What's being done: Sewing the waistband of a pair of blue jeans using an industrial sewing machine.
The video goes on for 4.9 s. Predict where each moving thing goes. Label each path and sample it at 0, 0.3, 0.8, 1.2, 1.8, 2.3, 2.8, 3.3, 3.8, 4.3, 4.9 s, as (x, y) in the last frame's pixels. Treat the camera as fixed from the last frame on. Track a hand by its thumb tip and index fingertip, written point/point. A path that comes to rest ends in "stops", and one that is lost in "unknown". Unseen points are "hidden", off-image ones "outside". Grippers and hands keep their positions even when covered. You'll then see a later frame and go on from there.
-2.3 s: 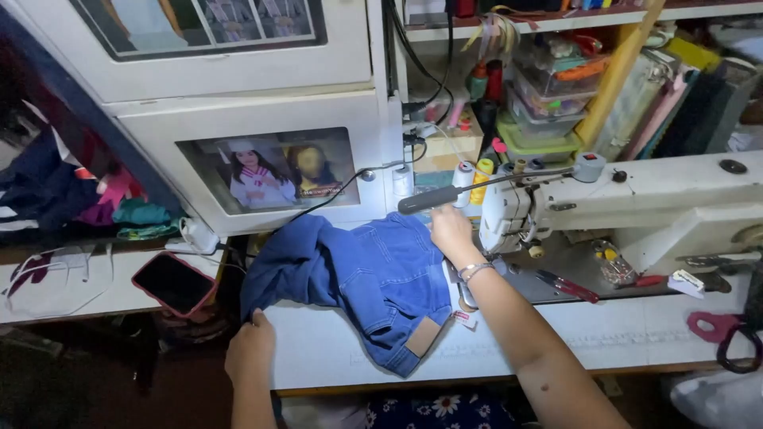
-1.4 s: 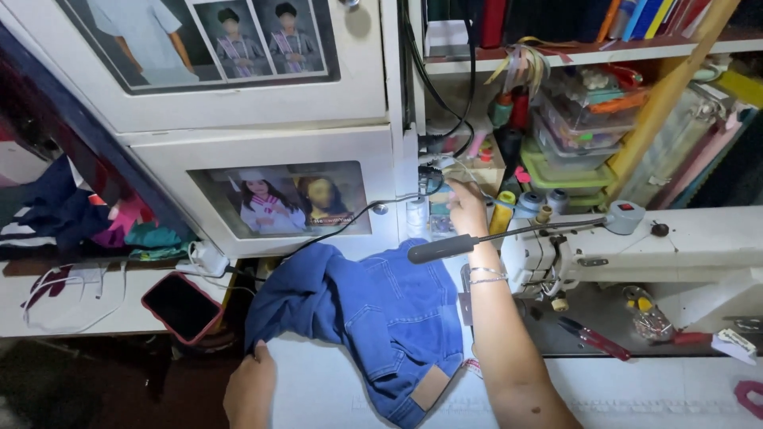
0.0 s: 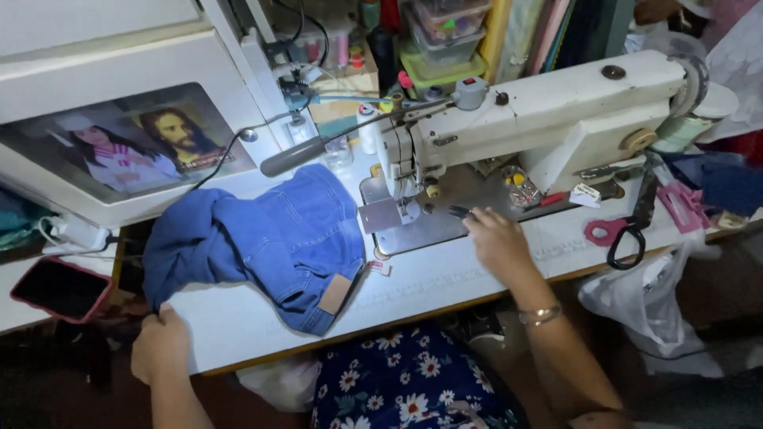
blue jeans: (262, 244) (262, 244) (262, 244) (265, 268) (273, 276) (283, 279) (297, 275) (286, 280) (288, 279) (285, 277) (292, 267)
red thread snips: (470, 216) (503, 209) (515, 214) stops
left hand: (159, 304)/(157, 325) (165, 308)/(163, 326) (160, 316)/(140, 316) (317, 234)/(317, 224) (328, 252)/(326, 224) (328, 255)/(327, 226) (337, 253)/(339, 231) (344, 262)/(339, 230) (344, 264)/(338, 231) (343, 264)/(338, 233) (346, 253)/(340, 230)
right hand: (484, 238)/(464, 220) (502, 233)/(502, 214) (389, 262)/(385, 242) (369, 323)/(369, 325) (365, 263)/(361, 259) (348, 236)/(351, 235) (514, 239)/(515, 239) (347, 242)/(349, 242) (350, 231)/(354, 230) (408, 236)/(409, 239) (673, 284)/(660, 275)

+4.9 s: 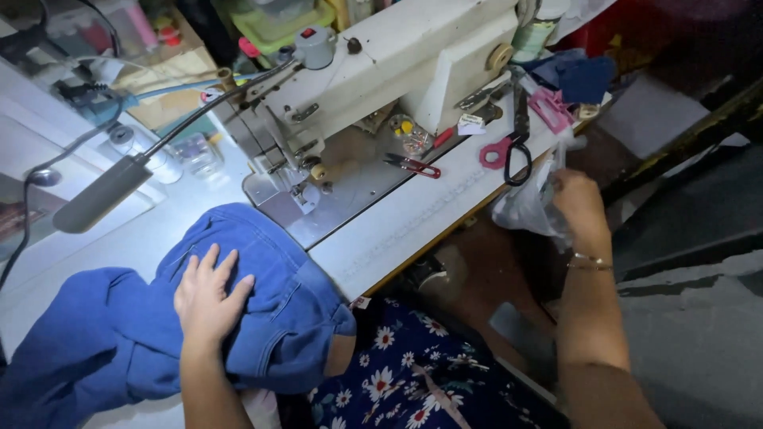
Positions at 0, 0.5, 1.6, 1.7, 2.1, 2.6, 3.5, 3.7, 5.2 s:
blue jeans: (191, 316) (198, 331) outside outside outside (283, 360) outside (350, 405) (323, 358)
left hand: (250, 276)/(235, 252) (246, 236)/(210, 223) unknown
right hand: (563, 191)/(552, 186) (383, 331)/(382, 319) outside (314, 372)/(285, 373) (375, 216)/(353, 234) (360, 258)/(348, 248) (470, 238)/(464, 225) (480, 244)/(473, 225) (400, 256)/(402, 243)

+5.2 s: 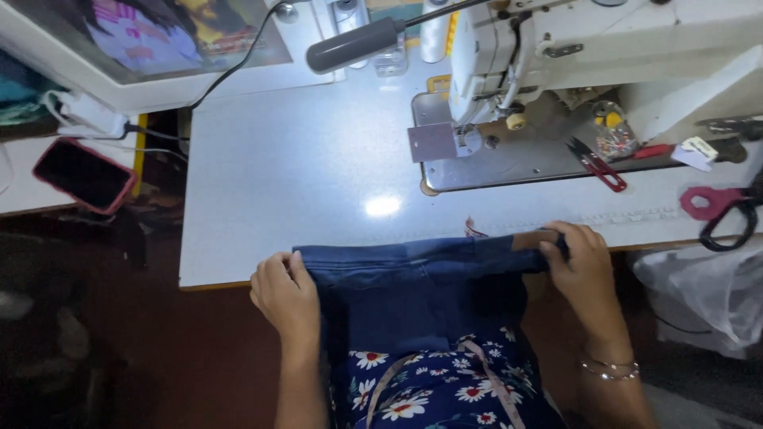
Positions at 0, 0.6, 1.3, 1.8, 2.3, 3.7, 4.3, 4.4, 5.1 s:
blue jeans: (420, 288) (435, 295) (429, 278) (428, 277) (434, 274) (426, 267) (425, 270) (427, 270) (436, 274)
left hand: (295, 253)/(289, 258) (316, 273)/(314, 272) (300, 254)/(303, 257) (319, 260)/(323, 266) (347, 273)/(358, 252) (384, 265)/(357, 237) stops
right hand: (541, 241)/(547, 230) (556, 247)/(568, 237) (558, 235)/(572, 225) (545, 246)/(545, 231) (513, 265)/(506, 243) (508, 264)/(512, 239) (517, 262)/(519, 241) (518, 261)/(519, 241) (525, 257)/(522, 239)

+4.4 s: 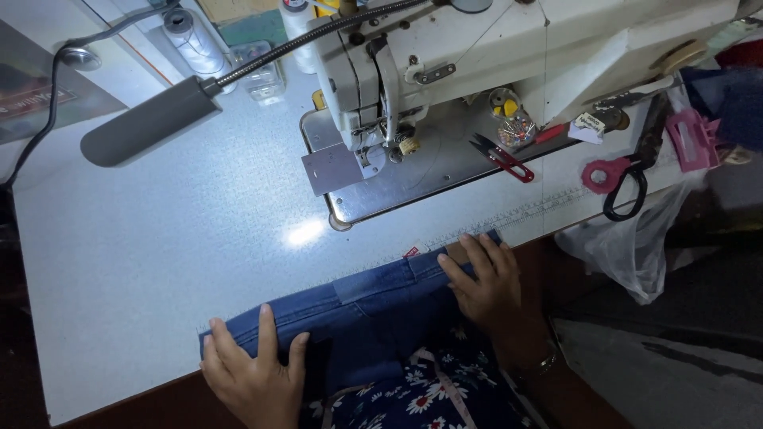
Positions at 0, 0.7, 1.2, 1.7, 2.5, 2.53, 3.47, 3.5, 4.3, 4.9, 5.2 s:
blue jeans: (354, 319) (365, 321) (365, 323) (369, 333) (354, 414) (354, 412) (387, 411) (385, 406) (262, 322) (255, 290) (266, 289)
left hand: (305, 332)/(264, 309) (304, 334)/(265, 311) (301, 337)/(264, 312) (295, 321)/(264, 298) outside outside outside outside (220, 173)/(219, 191) (311, 195)/(294, 153) (299, 167)/(284, 141)
right hand: (447, 277)/(443, 257) (452, 273)/(445, 257) (453, 275)/(447, 256) (423, 274)/(422, 255) (481, 345)/(410, 344) (481, 350)/(416, 351) (508, 413)/(502, 393) (510, 412)/(501, 390) (375, 303)/(372, 305) (413, 289)/(373, 264) (376, 295)/(354, 271)

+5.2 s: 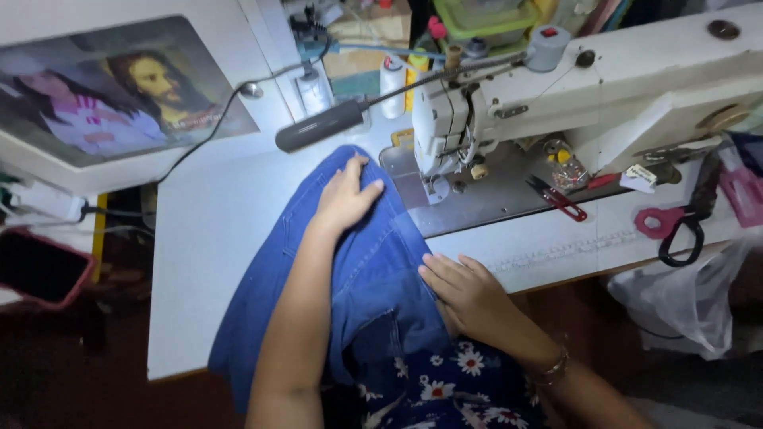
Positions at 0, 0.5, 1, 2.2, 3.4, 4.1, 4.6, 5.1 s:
blue jeans: (340, 280) (350, 260) (353, 254) (357, 253) (360, 251) (356, 244) (354, 244) (353, 251)
left hand: (380, 181)/(368, 162) (411, 191)/(402, 150) (419, 186)/(408, 139) (425, 192)/(417, 142) (444, 213)/(419, 170) stops
right hand: (436, 297)/(419, 272) (439, 283)/(426, 258) (439, 265)/(425, 246) (445, 265)/(436, 250) (615, 201)/(611, 174) unknown

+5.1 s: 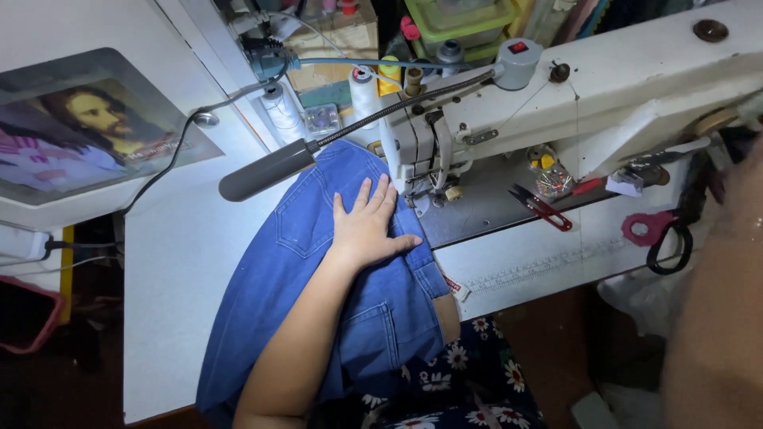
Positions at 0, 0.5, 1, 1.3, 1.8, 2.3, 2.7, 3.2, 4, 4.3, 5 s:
blue jeans: (328, 284) (330, 284) (320, 290) (321, 298) (319, 299) (319, 295) (320, 292) (319, 285) stops
left hand: (422, 240)/(393, 189) (427, 241)/(399, 193) (449, 299)/(421, 288) (416, 300)/(413, 299) (411, 303)/(420, 291) (428, 297)/(429, 284) (436, 292)/(440, 277) (448, 318)/(439, 288) (427, 268)/(419, 233) (428, 267)/(418, 225) (428, 267)/(418, 226)

